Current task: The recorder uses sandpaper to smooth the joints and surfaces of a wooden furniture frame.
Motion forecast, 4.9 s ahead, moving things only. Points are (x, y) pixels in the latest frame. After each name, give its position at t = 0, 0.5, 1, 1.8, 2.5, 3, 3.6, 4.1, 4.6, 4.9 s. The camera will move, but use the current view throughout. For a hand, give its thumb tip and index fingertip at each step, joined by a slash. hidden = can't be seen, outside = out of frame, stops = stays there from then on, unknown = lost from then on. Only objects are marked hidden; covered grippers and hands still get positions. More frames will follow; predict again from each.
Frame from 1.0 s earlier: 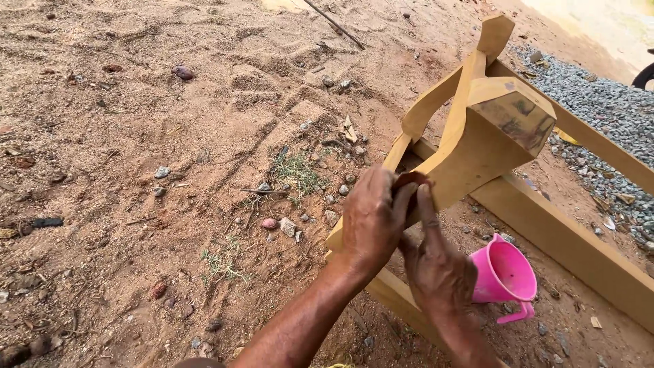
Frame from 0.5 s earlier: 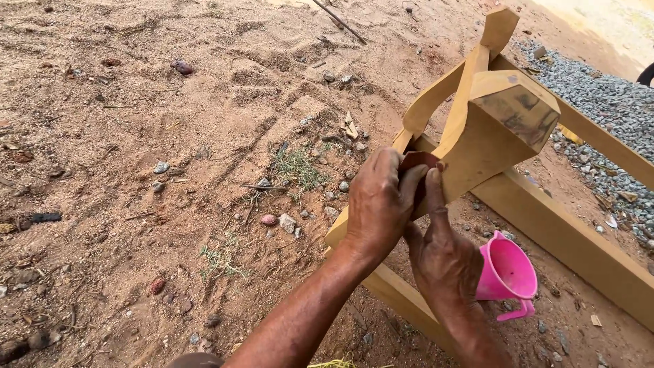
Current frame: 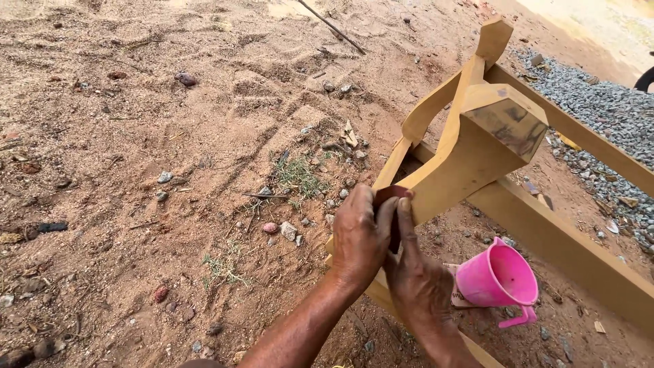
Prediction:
reddish-brown sandpaper piece: (391, 196) (389, 202) (400, 196) (409, 190) (420, 203) (434, 184) (438, 185) (419, 208) (418, 195) (399, 201)
left hand: (395, 200)/(383, 206) (393, 207)/(378, 216) (407, 199)/(395, 210) (412, 194)/(400, 202) (425, 203)/(414, 208) (441, 189)/(427, 192) (435, 192)/(420, 197) (423, 206)/(410, 211) (419, 196)/(405, 203) (401, 197)/(388, 205)
right hand: (381, 250)/(414, 205) (379, 258)/(408, 212) (398, 246)/(423, 198) (407, 237)/(432, 195) (408, 248)/(439, 215) (412, 231)/(451, 200) (404, 238)/(450, 208) (392, 254)/(434, 219) (397, 241)/(431, 208) (387, 243)/(417, 209)

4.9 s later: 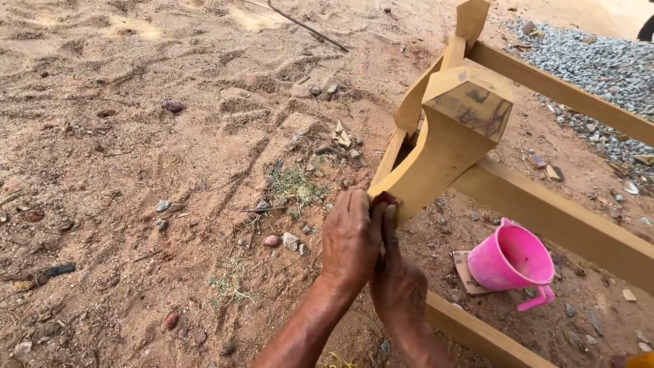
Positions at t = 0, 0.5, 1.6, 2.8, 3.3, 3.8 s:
reddish-brown sandpaper piece: (383, 200) (388, 189) (384, 193) (410, 201) (414, 203) (420, 197)
left hand: (384, 197)/(373, 207) (385, 190)/(373, 199) (383, 195)/(373, 201) (406, 205)/(398, 209) (410, 207)/(401, 211) (414, 202)/(407, 205)
right hand: (378, 244)/(402, 206) (382, 234)/(403, 195) (376, 241)/(403, 202) (393, 250)/(431, 212) (407, 249)/(434, 211) (403, 251)/(438, 211)

